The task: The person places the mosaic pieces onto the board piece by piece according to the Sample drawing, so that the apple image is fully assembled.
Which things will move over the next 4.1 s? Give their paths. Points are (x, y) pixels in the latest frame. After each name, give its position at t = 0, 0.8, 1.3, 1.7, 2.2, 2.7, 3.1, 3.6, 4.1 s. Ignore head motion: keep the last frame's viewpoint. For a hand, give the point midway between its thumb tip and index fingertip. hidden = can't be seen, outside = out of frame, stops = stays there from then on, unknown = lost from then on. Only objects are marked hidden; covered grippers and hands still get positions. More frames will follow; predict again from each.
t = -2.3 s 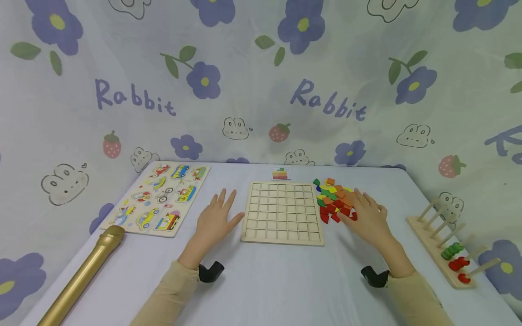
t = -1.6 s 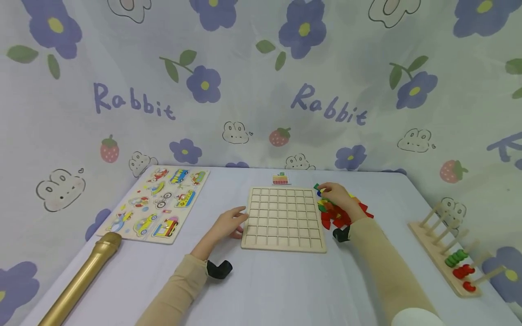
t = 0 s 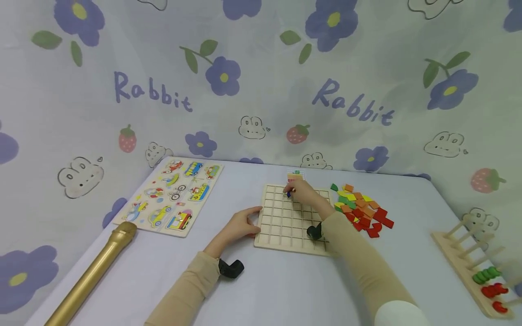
green rounded mosaic piece: (334, 187) (334, 187) (334, 187) (334, 187) (334, 187) (335, 188) (332, 183) (302, 188) (296, 191)
right hand: (284, 194) (284, 195) (281, 195) (291, 192) (327, 186) (330, 189) (327, 184) (298, 186) (292, 192)

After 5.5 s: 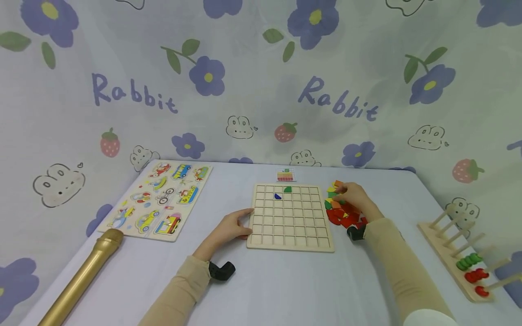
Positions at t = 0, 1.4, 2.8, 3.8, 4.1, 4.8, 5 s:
green square mosaic piece: (332, 194) (297, 190) stops
green rounded mosaic piece: (328, 205) (328, 205) (328, 205) (333, 198) (333, 198) (318, 191) (306, 195)
right hand: (331, 197) (295, 189) (323, 195) (329, 200) (330, 198) (314, 188) (302, 190)

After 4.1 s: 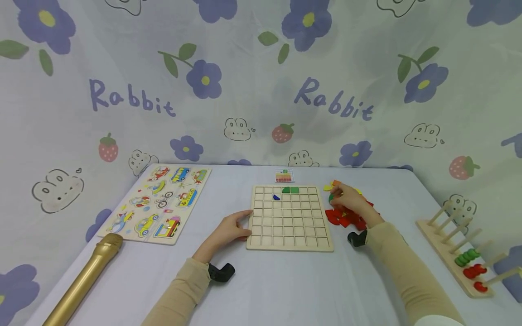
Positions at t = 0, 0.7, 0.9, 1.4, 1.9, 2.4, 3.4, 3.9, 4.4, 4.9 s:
green rounded mosaic piece: (331, 197) (316, 191) (304, 195) (296, 196) stops
green rounded mosaic piece: hidden hidden hidden (339, 198) (339, 198) (339, 198) (339, 197) (339, 195) (307, 190) (287, 195)
right hand: (328, 198) (312, 188) (300, 191) (293, 192) (290, 194) (290, 194) (337, 196) (334, 196) (306, 188) (284, 192)

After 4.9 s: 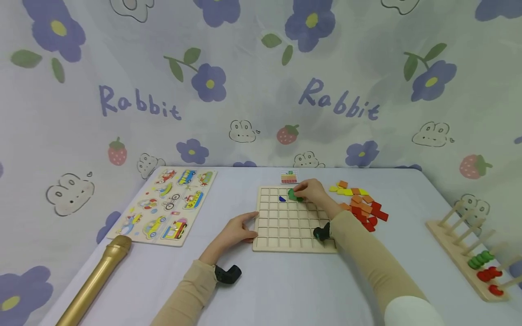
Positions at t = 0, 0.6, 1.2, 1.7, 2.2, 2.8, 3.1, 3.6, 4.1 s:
yellow mosaic piece: (340, 191) (340, 191) (339, 192) (338, 192) (338, 193) (332, 188) (300, 189) (263, 204) (263, 206)
right hand: (289, 193) (292, 195) (334, 189) (336, 194) (335, 195) (326, 187) (294, 190) (259, 203) (259, 205)

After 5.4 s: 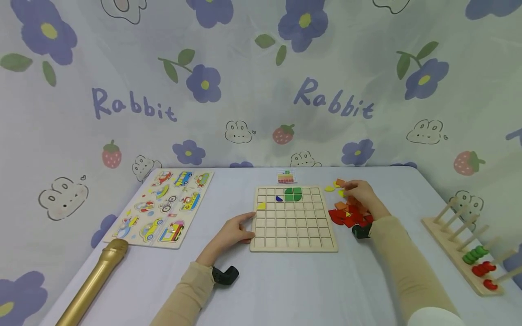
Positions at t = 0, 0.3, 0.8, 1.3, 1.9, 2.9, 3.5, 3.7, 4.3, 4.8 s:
yellow mosaic piece: (343, 193) (343, 192) (340, 188) (297, 191) (271, 204) stops
yellow mosaic piece: (329, 188) (329, 188) (329, 188) (329, 188) (329, 188) (329, 188) (329, 188) (330, 188) (328, 188) (307, 187)
right hand: (340, 190) (341, 193) (338, 188) (293, 189) (268, 203) (283, 197) (326, 186) (328, 188) (327, 189) (302, 181)

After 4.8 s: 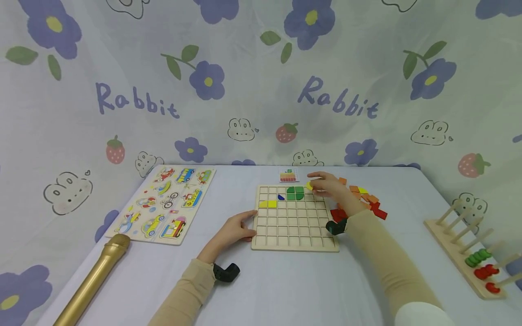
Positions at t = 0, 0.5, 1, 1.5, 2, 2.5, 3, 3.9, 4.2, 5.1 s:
yellow mosaic piece: (310, 187) (283, 202) stops
yellow mosaic piece: (363, 191) (363, 191) (363, 191) (363, 191) (363, 191) (364, 190) (356, 190) (318, 189) (295, 199) (292, 204)
right hand: (305, 180) (277, 198) (275, 199) (303, 192) (349, 185) (362, 191) (355, 192) (314, 187) (289, 198) (289, 201)

